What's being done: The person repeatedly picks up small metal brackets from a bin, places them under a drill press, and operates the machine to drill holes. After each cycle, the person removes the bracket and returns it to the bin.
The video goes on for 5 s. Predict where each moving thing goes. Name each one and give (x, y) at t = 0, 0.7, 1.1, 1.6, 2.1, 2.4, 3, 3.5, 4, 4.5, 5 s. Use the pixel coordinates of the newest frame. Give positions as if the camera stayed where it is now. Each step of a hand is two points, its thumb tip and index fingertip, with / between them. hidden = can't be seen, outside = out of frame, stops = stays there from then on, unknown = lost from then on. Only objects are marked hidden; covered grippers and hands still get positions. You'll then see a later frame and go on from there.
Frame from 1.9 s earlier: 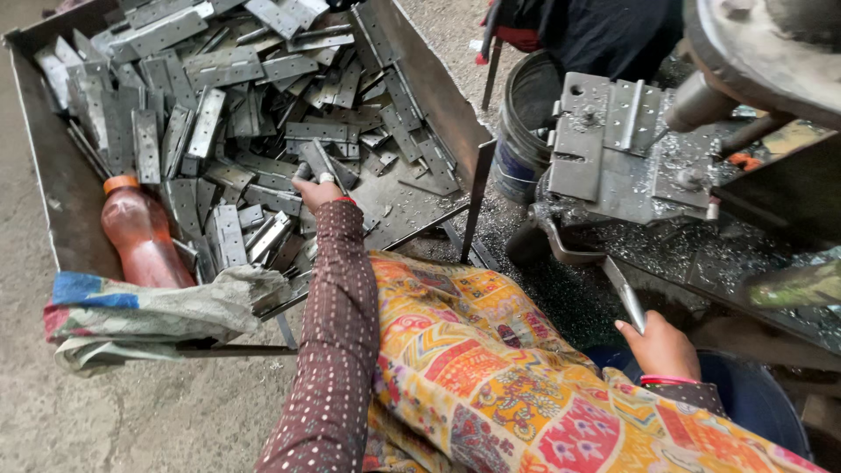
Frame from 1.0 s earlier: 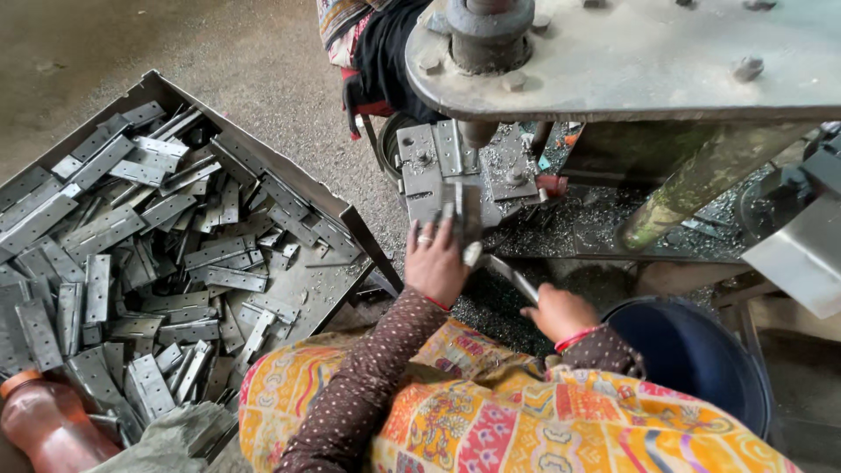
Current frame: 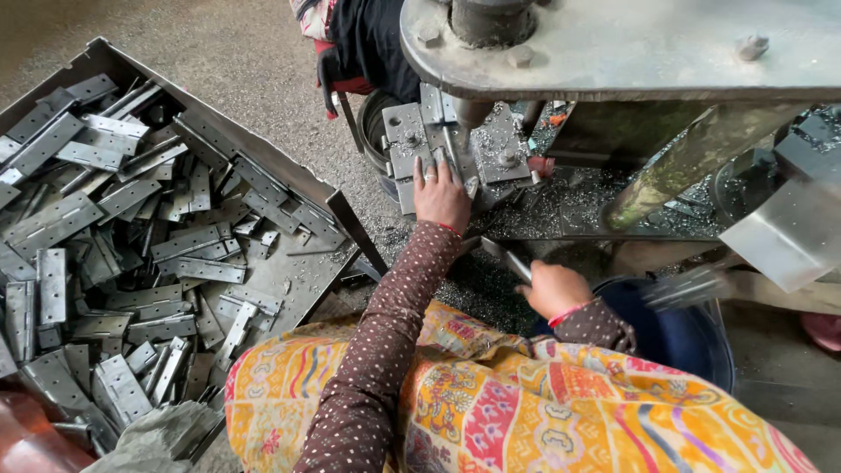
steel hinge: (451, 150) (450, 138) (448, 138) (450, 128) (453, 125) (451, 140) (452, 175) (446, 180) (457, 170) stops
left hand: (457, 182)/(451, 158) (455, 177)/(454, 166) (449, 186)/(450, 181) (446, 171)/(447, 163) (443, 170)/(445, 167) (454, 192)/(456, 169) (457, 183)/(456, 178) (447, 206)/(420, 181) (471, 205)/(456, 181) (466, 208)/(457, 188) (457, 208)/(453, 184)
right hand: (522, 292)/(540, 283) (517, 297)/(536, 290) (520, 298)/(541, 293) (516, 305)/(535, 306) (514, 303)/(531, 302) (521, 263)/(540, 250) (528, 249)/(546, 237) (510, 277)/(533, 270) (517, 298)/(536, 291) stops

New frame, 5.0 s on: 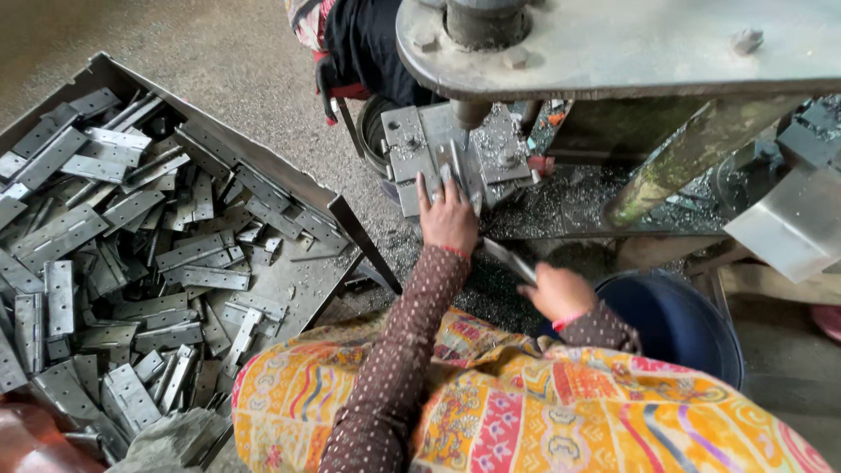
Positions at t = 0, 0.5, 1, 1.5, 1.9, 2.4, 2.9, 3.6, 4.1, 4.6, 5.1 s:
bent metal drill press lever: (494, 250) (495, 257) (497, 252) (497, 262) (499, 242) (513, 244) stops
steel hinge: (455, 162) (451, 152) (450, 136) (453, 139) (451, 124) (437, 121) stops
left hand: (459, 205)/(454, 181) (460, 196)/(455, 178) (460, 182)/(454, 173) (457, 182)/(455, 170) (454, 168)/(454, 159) (438, 186)/(434, 169) (254, 266)/(221, 274) (252, 268)/(229, 262) (298, 268)/(292, 254) (306, 256)/(293, 251) (294, 262)/(281, 259)
right hand: (522, 289)/(544, 284) (517, 297)/(536, 291) (519, 293)/(542, 289) (522, 303)/(541, 302) (526, 285)/(548, 280) (538, 287)/(564, 283) stops

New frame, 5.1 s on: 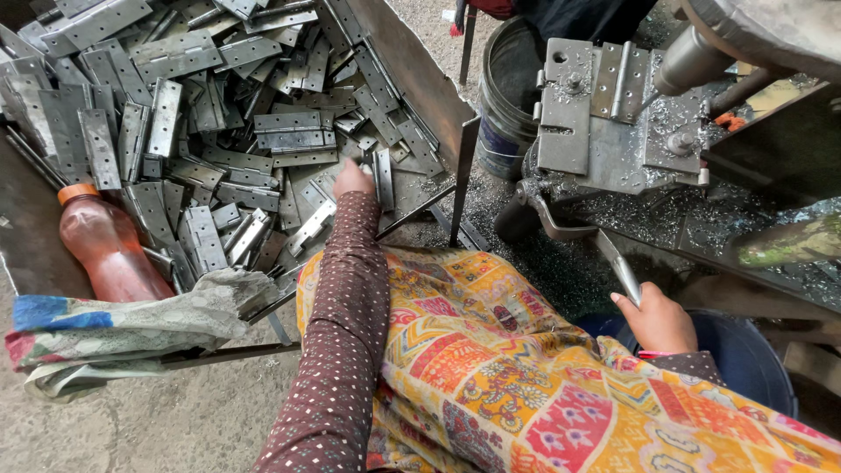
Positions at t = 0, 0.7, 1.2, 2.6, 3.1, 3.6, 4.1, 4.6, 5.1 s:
bent metal drill press lever: (603, 242) (581, 251) (580, 251) (576, 259) (575, 260) (576, 250) (591, 242) (602, 241) (591, 239)
steel hinge: (384, 179) (429, 157) (580, 169) (606, 131) (604, 112) (602, 100) (600, 116) (616, 180) (572, 138)
left hand: (367, 174)/(355, 166) (407, 159)/(395, 128) (565, 217)/(562, 175) (579, 185)/(579, 168) (585, 159)/(587, 143) (582, 144)/(584, 132) (576, 173)/(585, 157) (596, 174)/(594, 173) (544, 164)/(537, 128)
right hand: (614, 296)/(639, 304) (591, 302)/(613, 306) (586, 305)/(611, 306) (575, 311)/(592, 314) (582, 308)/(602, 312) (585, 304)/(608, 305) (615, 278)/(635, 274) (640, 265)/(654, 264) (606, 278)/(624, 276)

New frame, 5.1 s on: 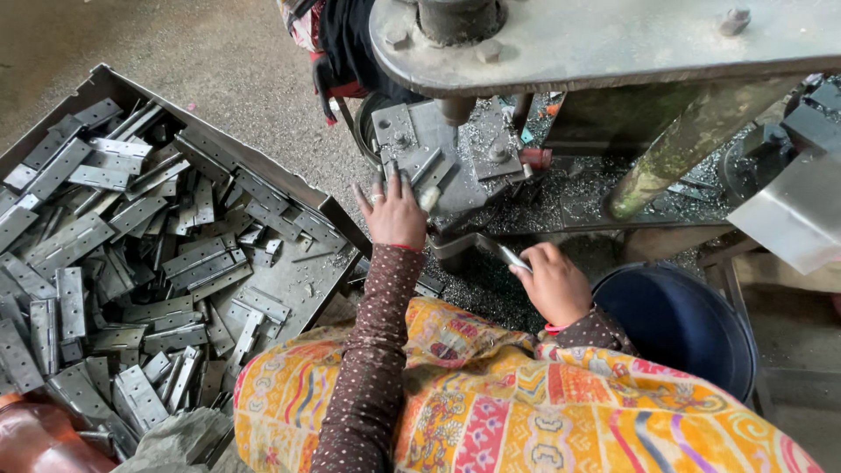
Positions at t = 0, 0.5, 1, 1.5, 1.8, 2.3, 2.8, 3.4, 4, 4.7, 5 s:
bent metal drill press lever: (488, 244) (491, 255) (491, 246) (493, 261) (497, 261) (492, 250) (499, 257) (500, 247) (503, 248) (488, 252) (487, 254)
steel hinge: (428, 172) (448, 173) (445, 159) (442, 163) (444, 142) (437, 131) (431, 135) stops
tarnished steel hinge: hidden hidden hidden hidden hidden hidden hidden hidden (287, 254) (282, 231) (433, 211)
left hand: (420, 200)/(401, 175) (467, 205)/(449, 186) (452, 198)/(448, 176) (450, 198)/(448, 184) (455, 181)/(453, 171) (449, 176)/(447, 163) (435, 208)/(431, 194) (303, 237)/(279, 238) (297, 253)/(283, 249) (274, 248)/(264, 241) (433, 236)/(436, 215)
right hand: (514, 272)/(529, 264) (514, 297)/(537, 292) (518, 292)/(540, 283) (516, 301)/(535, 292) (518, 302)/(537, 296) (519, 294)/(541, 285) (526, 299)/(550, 294) (529, 290)/(555, 284) (530, 290)/(555, 285) (516, 292)/(536, 286) (513, 295)/(531, 289)

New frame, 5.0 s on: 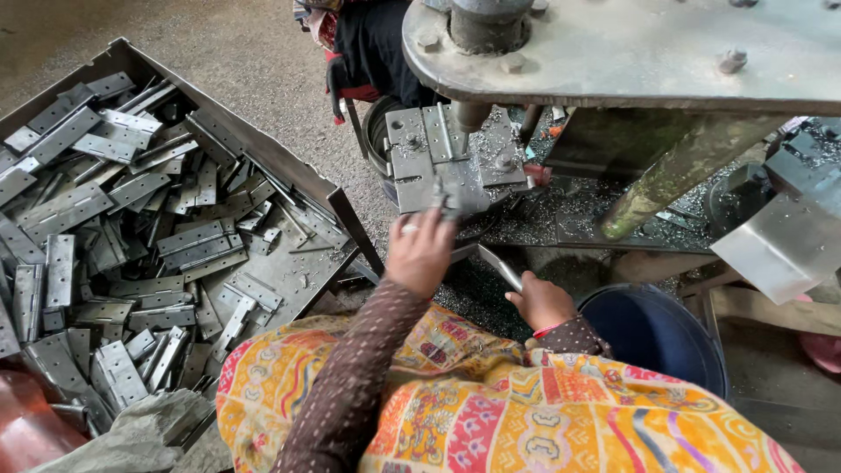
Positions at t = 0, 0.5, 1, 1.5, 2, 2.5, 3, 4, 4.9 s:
bent metal drill press lever: (488, 255) (482, 254) (482, 269) (488, 270) (489, 266) (487, 250) (489, 250) (484, 237) (490, 264)
tarnished steel hinge: (444, 205) (457, 178) (452, 177) (450, 161) (451, 143) (445, 129) (450, 134) (430, 161) (461, 171)
left hand: (442, 230)/(447, 209) (454, 220)/(449, 201) (453, 216)/(449, 202) (455, 205)/(450, 198) (454, 184)/(455, 174) (449, 169)/(450, 162) (454, 179)/(452, 173) (419, 182)/(404, 154) (460, 206)/(454, 186)
right hand: (510, 297)/(528, 293) (508, 299)/(526, 289) (501, 309)/(517, 303) (507, 315)/(522, 307) (507, 307)/(527, 299) (509, 293)/(530, 287) (512, 279)/(534, 278) (517, 256)/(525, 254) (507, 305)/(526, 303)

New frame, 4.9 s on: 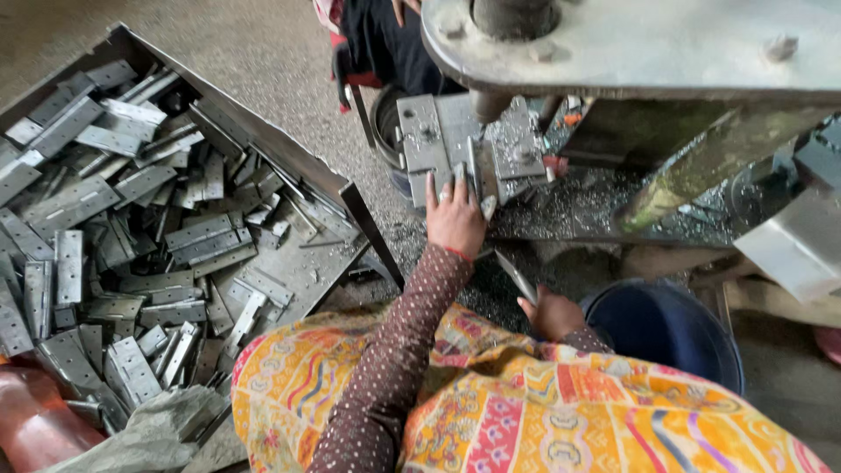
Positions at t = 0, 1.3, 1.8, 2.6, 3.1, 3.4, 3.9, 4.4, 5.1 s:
bent metal drill press lever: (503, 261) (503, 259) (504, 251) (502, 253) (502, 243) (505, 246) (512, 248) (495, 251) (497, 254)
tarnished steel hinge: (473, 168) (466, 137) (458, 116) (452, 122) stops
steel hinge: (201, 234) (201, 234) (201, 234) (201, 234) (201, 234) (201, 234) (211, 242) (253, 244) (472, 198)
left hand: (473, 205)/(466, 183) (468, 185)/(467, 181) (456, 164)/(457, 161) (460, 178)/(459, 170) (272, 259)/(248, 244) (221, 258)/(202, 238) (212, 245)/(209, 233) (261, 270)/(242, 239) (484, 243)/(464, 202)
right hand: (522, 304)/(541, 301) (521, 301)/(537, 300) (520, 295)/(544, 296) (525, 298)/(547, 300) (531, 285)/(561, 285) (534, 289)/(566, 287) (542, 291)/(575, 289) (521, 293)/(546, 289) (517, 290)/(540, 284)

